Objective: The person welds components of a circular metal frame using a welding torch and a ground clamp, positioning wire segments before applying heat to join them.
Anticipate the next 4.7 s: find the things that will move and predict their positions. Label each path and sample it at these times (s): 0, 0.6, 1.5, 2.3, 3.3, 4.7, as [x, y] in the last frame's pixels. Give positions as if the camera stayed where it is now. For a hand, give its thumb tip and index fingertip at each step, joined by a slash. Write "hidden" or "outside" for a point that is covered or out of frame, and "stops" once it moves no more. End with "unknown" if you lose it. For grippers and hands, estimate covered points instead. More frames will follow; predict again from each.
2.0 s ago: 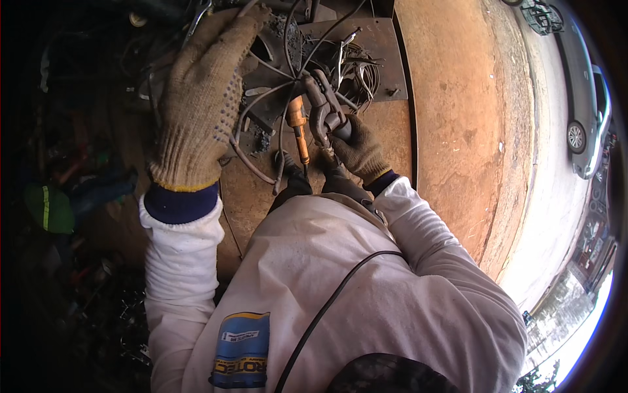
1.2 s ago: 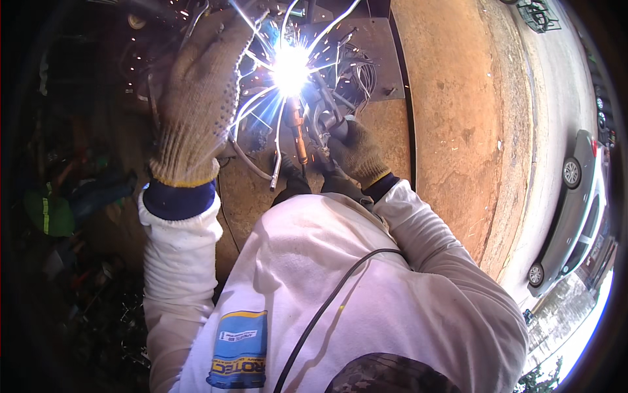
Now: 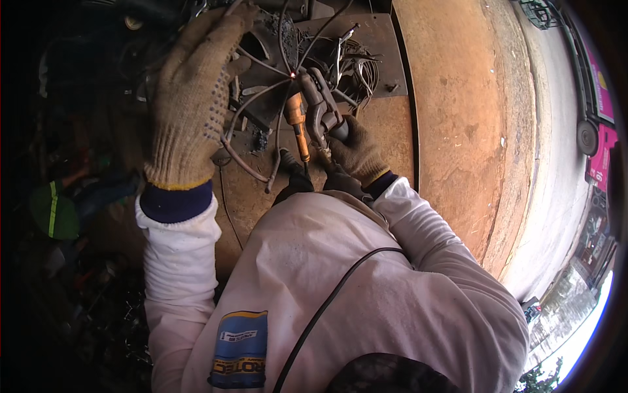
spoked metal wire frame: [267, 79] [247, 102] [308, 43] [264, 85] [262, 81] [254, 92]
welding electrode holder: [323, 106] [318, 119] [343, 86] [317, 106] [328, 101] [312, 108]
left hand: [235, 15]/[231, 12] [205, 56]/[204, 35] outside [229, 22]/[231, 21] [219, 44]/[215, 12] [214, 36]/[222, 26]
right hand: [323, 139]/[331, 123] [313, 148]/[321, 132] [342, 120]/[345, 108] [320, 139]/[327, 124] [326, 131]/[326, 119] [314, 142]/[323, 128]

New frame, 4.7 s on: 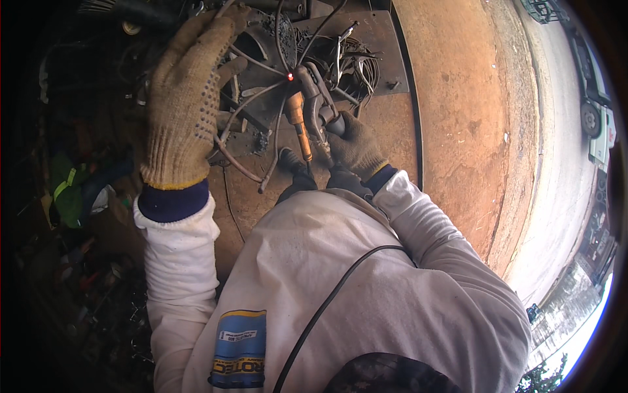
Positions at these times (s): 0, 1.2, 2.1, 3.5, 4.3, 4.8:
spoked metal wire frame: [262, 79] [225, 159] [263, 66] [274, 56] [268, 65] [132, 101]
welding electrode holder: [318, 101] [301, 140] [322, 118] hidden hidden hidden
metal chipping hammer: [344, 95] [344, 95] [344, 95] [344, 95] [344, 95] [354, 44]
left hand: [222, 20]/[228, 14] [187, 133]/[179, 91] [214, 30]/[227, 8] [222, 39]/[221, 24] [236, 41]/[233, 26] [39, 155]/[59, 106]
right hand: [320, 135]/[329, 121] [307, 178]/[311, 156] [324, 128]/[322, 119] unknown

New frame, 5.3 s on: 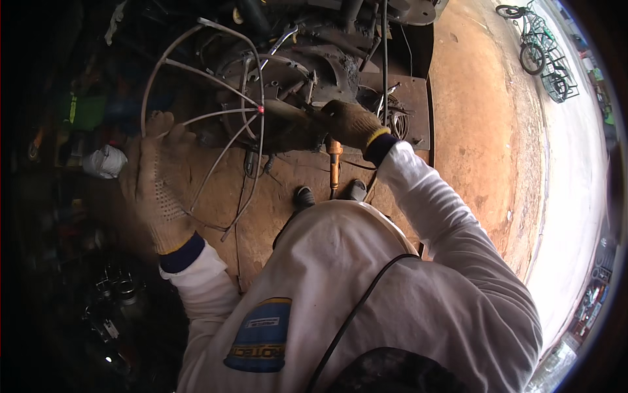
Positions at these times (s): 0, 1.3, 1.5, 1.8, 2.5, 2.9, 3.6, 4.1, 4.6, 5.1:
spoked metal wire frame: [216, 113] [314, 96] [331, 91] [334, 87] [345, 87] [347, 86] [348, 85] [348, 85] [347, 84] [341, 87]
metal chipping hammer: [312, 110] [397, 120] [386, 123] [389, 109] [380, 101] [380, 112] [377, 111] [375, 112] [374, 110] [380, 107]
left hand: [144, 140]/[154, 119] [265, 60]/[277, 55] [308, 53]/[311, 52] [311, 50]/[312, 51] [323, 49]/[327, 54] [327, 47]/[332, 53] [329, 46]/[335, 50] [333, 47]/[336, 50] [328, 47]/[332, 53] [320, 50]/[325, 49]
right hand: [319, 119]/[329, 117] [384, 158]/[388, 152] [378, 162]/[382, 157] [382, 146]/[385, 135] [379, 143]/[383, 132] [380, 147]/[384, 136] [379, 149]/[380, 135] [378, 151]/[380, 137] [378, 150]/[379, 138] [381, 147]/[383, 134]

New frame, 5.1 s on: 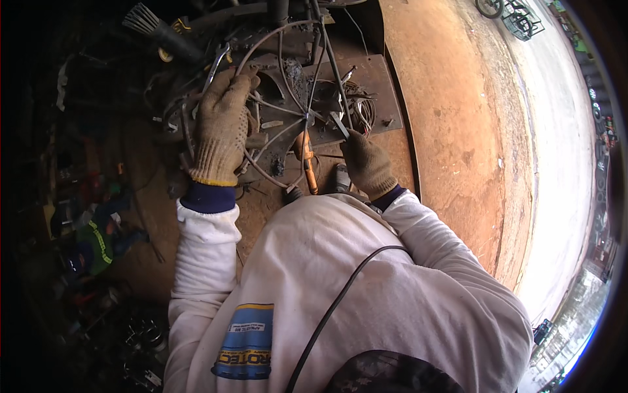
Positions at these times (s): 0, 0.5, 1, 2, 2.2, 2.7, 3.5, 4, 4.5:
metal chipping hammer: [332, 113] [322, 123] [331, 112] [327, 128] [321, 128] [325, 127] [326, 129] [319, 125] [319, 123]
left hand: [246, 77]/[253, 71] [251, 70]/[258, 74] [250, 74]/[259, 70] [257, 62]/[274, 62] [257, 63]/[274, 62] [262, 61]/[277, 61] [266, 72]/[272, 65] [261, 77]/[271, 71] [263, 72]/[269, 65]
right hand: [346, 148]/[345, 134] [340, 155]/[336, 139] [345, 149]/[345, 127] [338, 159]/[337, 141] stops

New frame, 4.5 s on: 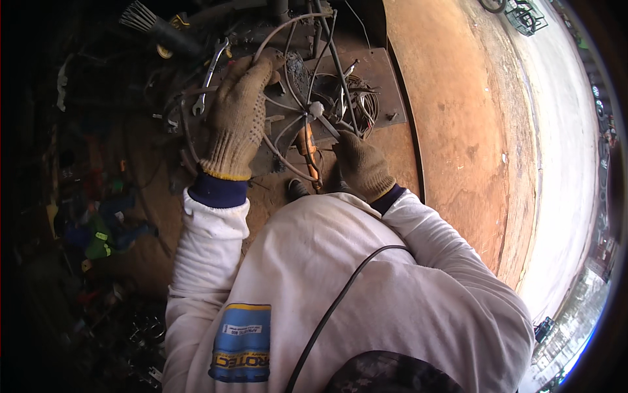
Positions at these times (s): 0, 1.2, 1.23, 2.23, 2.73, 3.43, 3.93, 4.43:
metal chipping hammer: [320, 116] [327, 102] [326, 100] [319, 112] [317, 105] [315, 100] [316, 93] [322, 89]
left hand: [261, 65]/[267, 58] [250, 81]/[255, 69] [249, 81]/[253, 69] [253, 81]/[267, 75] [267, 74]/[263, 62] [277, 70]/[272, 60] [269, 62]/[281, 64] [262, 62]/[277, 62]
right hand: [339, 152]/[338, 135] [345, 148]/[342, 137] [343, 148]/[340, 138] [336, 152]/[336, 140] [340, 147]/[337, 127] [340, 140]/[337, 126] [348, 132]/[341, 121] [349, 126]/[343, 115]

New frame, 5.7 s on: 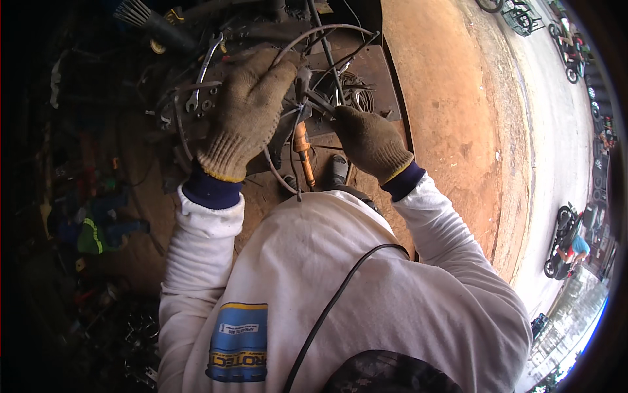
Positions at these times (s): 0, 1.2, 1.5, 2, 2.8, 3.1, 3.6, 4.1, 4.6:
metal chipping hammer: [308, 91] [309, 86] [313, 89] [317, 85] [316, 96] [323, 97] [321, 100] [319, 96] [319, 94]
left hand: [290, 62]/[300, 69] [279, 58]/[288, 69] [281, 61]/[288, 71] [265, 63]/[273, 58] [262, 61]/[271, 56] [265, 60]/[273, 54] [265, 60]/[273, 56] [262, 59]/[269, 56] [259, 58]/[266, 56]
right hand: [341, 127]/[337, 118] [347, 124]/[339, 111] [343, 134]/[337, 122] [342, 131]/[341, 121] [341, 139]/[341, 132] [341, 142]/[340, 132] [341, 143]/[341, 134] [339, 142]/[339, 135] [338, 139]/[340, 133]

